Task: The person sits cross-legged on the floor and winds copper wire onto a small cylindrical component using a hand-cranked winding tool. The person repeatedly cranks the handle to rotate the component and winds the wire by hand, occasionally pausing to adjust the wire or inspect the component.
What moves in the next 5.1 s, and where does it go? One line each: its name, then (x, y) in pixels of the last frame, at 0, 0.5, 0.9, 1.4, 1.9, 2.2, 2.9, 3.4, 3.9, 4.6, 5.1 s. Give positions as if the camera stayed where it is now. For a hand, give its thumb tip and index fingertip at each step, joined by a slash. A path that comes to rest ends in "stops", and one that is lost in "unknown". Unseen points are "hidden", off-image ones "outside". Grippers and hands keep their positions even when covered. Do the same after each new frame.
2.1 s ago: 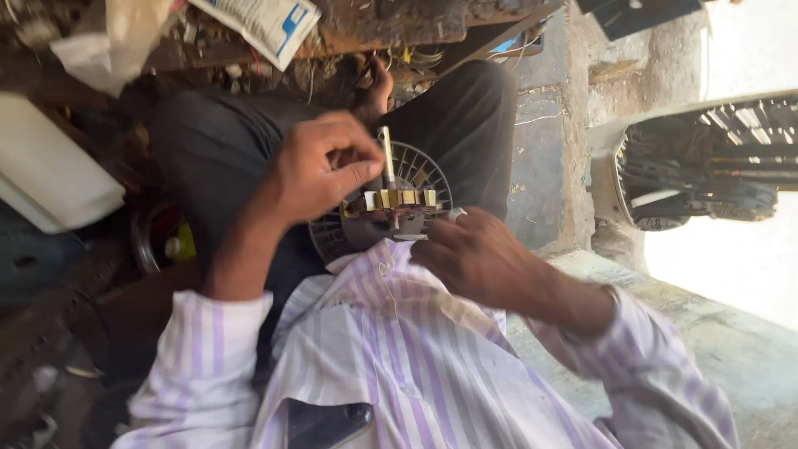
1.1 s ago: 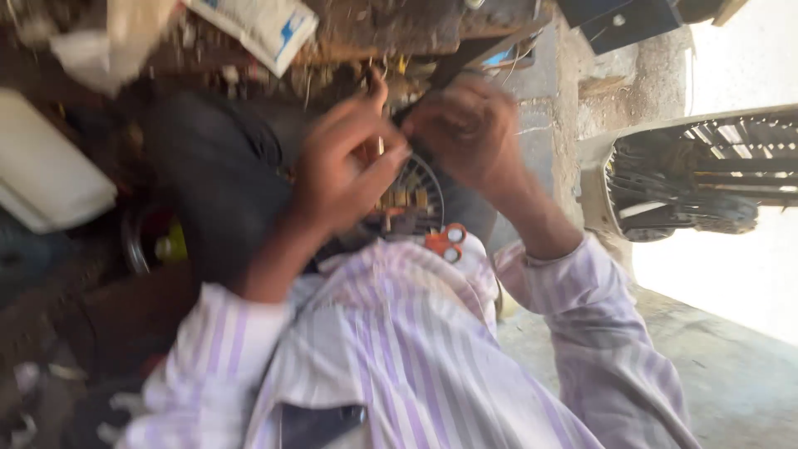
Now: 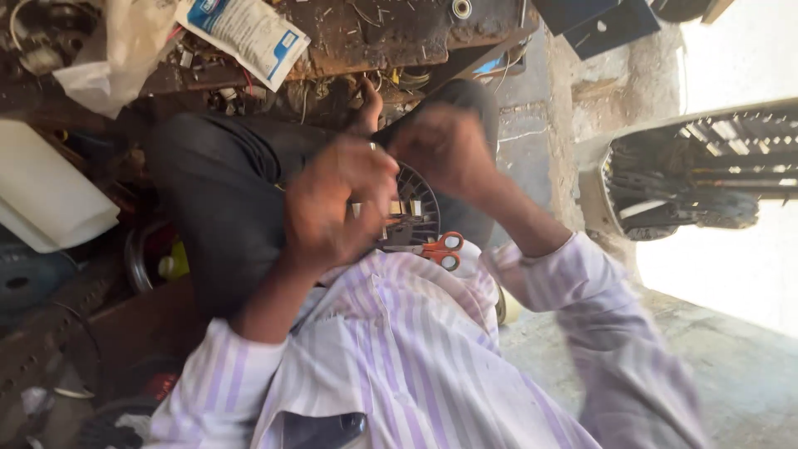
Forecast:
left hand: (398, 190)/(396, 173) (390, 216)/(387, 206) (381, 209)/(386, 197) (381, 186)/(384, 179) (396, 176)/(391, 164) (384, 222)/(384, 209) (394, 175)/(385, 160) (393, 206)/(389, 192) (385, 224)/(392, 203) (397, 181)/(386, 161) (390, 205)/(392, 195)
right hand: (408, 157)/(410, 150) (425, 184)/(425, 177) (426, 243)/(425, 238) (407, 243)/(405, 240) (402, 213)/(405, 193) (422, 179)/(423, 173) (416, 155)/(413, 150) (419, 160)/(418, 152) (434, 188)/(430, 179) (418, 160)/(416, 155) (428, 154)/(425, 150)

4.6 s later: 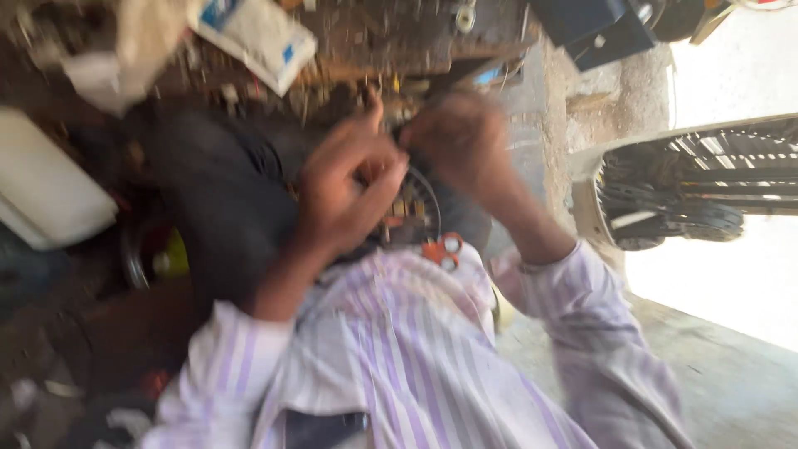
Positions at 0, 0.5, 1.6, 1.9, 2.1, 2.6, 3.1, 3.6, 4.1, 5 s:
small motor stator with metal shaft: (389, 208) (387, 193) (389, 185) (384, 205) (385, 192) (387, 193) (384, 199) (377, 202) (384, 193) (382, 186)
left hand: (401, 173)/(392, 153) (395, 197)/(397, 187) (392, 208)/(394, 198) (405, 180)/(404, 171) (383, 222)/(390, 209) (384, 207)/(389, 200) (389, 181)/(391, 175) (401, 169)/(398, 164) (410, 163)/(396, 152) (387, 220)/(391, 208)
right hand: (420, 153)/(418, 148) (429, 147)/(427, 143) (427, 164)/(428, 157) (414, 224)/(404, 220) (432, 204)/(425, 197) (433, 230)/(420, 225) (412, 241)/(406, 234) (411, 197)/(415, 195) (409, 157)/(414, 149) (426, 178)/(428, 173)

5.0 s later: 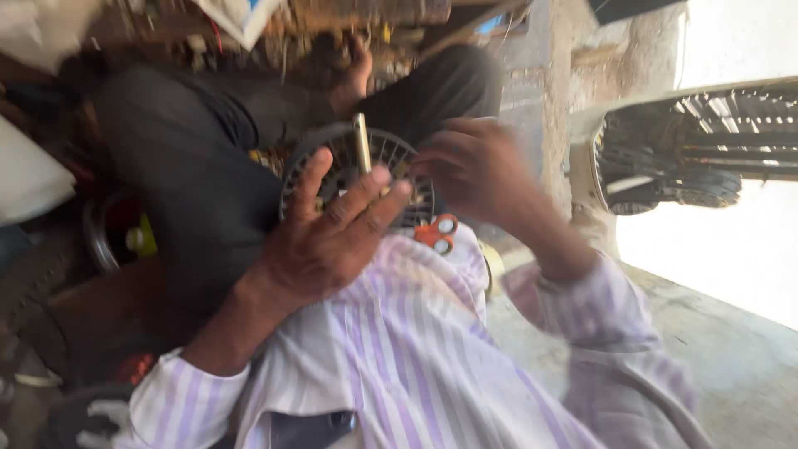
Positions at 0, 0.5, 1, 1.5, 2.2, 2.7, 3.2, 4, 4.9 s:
small motor stator with metal shaft: (370, 190) (381, 192) (391, 201) (384, 177) (391, 190) (388, 204) (392, 210) (380, 222) (380, 212)
thin copper wire: hidden hidden (470, 157) (462, 154) (462, 154) (425, 177) (438, 184) hidden hidden
left hand: (376, 228)/(380, 215) (386, 213)/(394, 198) (382, 230)/(377, 209) (368, 217)/(384, 188) (373, 204)/(383, 181) (378, 223)/(381, 213) (384, 230)/(388, 210) (377, 190)/(378, 183) (391, 175)/(380, 168)
right hand: (420, 174)/(423, 168) (432, 221)/(436, 213) (427, 235)/(420, 201) (408, 321)/(381, 291) (448, 220)/(405, 171) (445, 186)/(429, 172) (463, 200)/(457, 197) (421, 256)/(431, 255) (405, 142)/(409, 135)

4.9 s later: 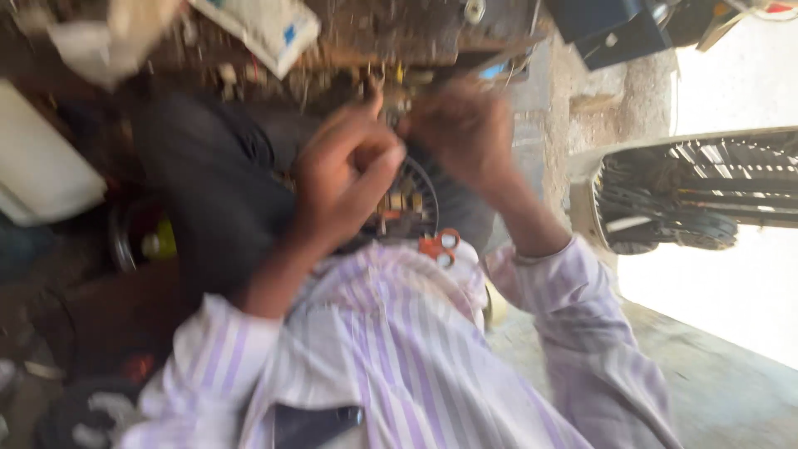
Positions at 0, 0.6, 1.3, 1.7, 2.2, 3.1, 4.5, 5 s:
left hand: (400, 169)/(391, 162) (392, 239)/(386, 235) (390, 209)/(390, 201) (392, 194)/(402, 183) (398, 180)/(401, 159) (413, 192)/(406, 184) (400, 179)/(396, 170) (390, 226)/(387, 217)
right hand: (413, 145)/(418, 139) (433, 211)/(433, 203) (426, 159)/(427, 150) (422, 242)/(427, 238) (418, 238)/(416, 237) (432, 146)/(432, 142) (401, 241)/(397, 232) (420, 185)/(418, 181)

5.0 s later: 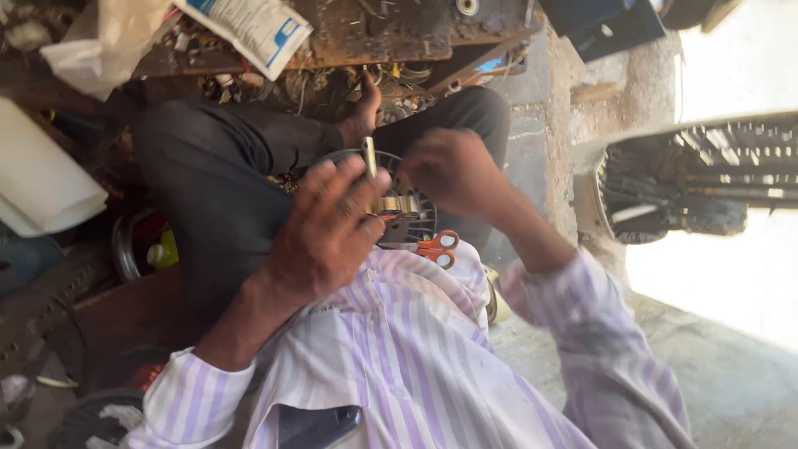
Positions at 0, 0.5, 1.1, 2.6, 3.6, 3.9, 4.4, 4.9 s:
left hand: (378, 227)/(374, 219) (389, 247)/(392, 237) (378, 204)/(380, 193) (369, 218)/(376, 211) (384, 171)/(374, 160) (383, 226)/(379, 220) (377, 218)/(376, 207) (373, 198)/(381, 187)
right hand: (407, 183)/(404, 179) (444, 201)/(446, 197) (426, 243)/(422, 238) (425, 224)/(419, 218) (397, 194)/(400, 191) (422, 180)/(422, 173) (419, 212)/(418, 203) (408, 252)/(401, 246)

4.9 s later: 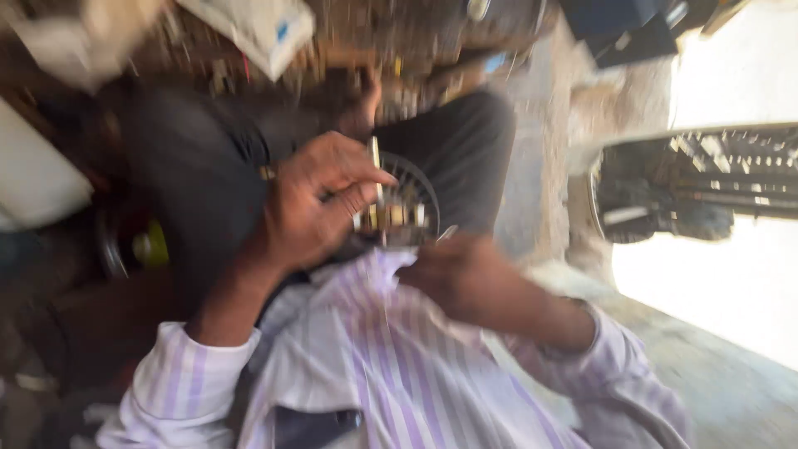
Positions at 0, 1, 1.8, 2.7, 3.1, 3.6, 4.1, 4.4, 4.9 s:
small motor stator with metal shaft: (383, 216) (394, 221) (400, 214) (396, 212) (395, 206) (382, 205) (379, 197) (372, 198) (377, 191)
thin copper wire: hidden hidden (540, 231) (540, 231) (477, 211) (414, 191) hidden hidden hidden
left hand: (382, 201)/(390, 189) (395, 245)/(396, 212) (416, 239)/(426, 228) (381, 223)/(382, 211) (385, 218)/(383, 207) (378, 219)/(375, 203) (373, 202)/(359, 196) (379, 165)/(368, 165) (385, 191)/(385, 185)
right hand: (415, 257)/(408, 251) (423, 159)/(429, 141) (402, 234)/(403, 209) (415, 224)/(421, 215) (414, 210)/(428, 191) (413, 198)/(409, 188) (433, 246)/(430, 242) (389, 136)/(388, 128) (408, 144)/(406, 132)

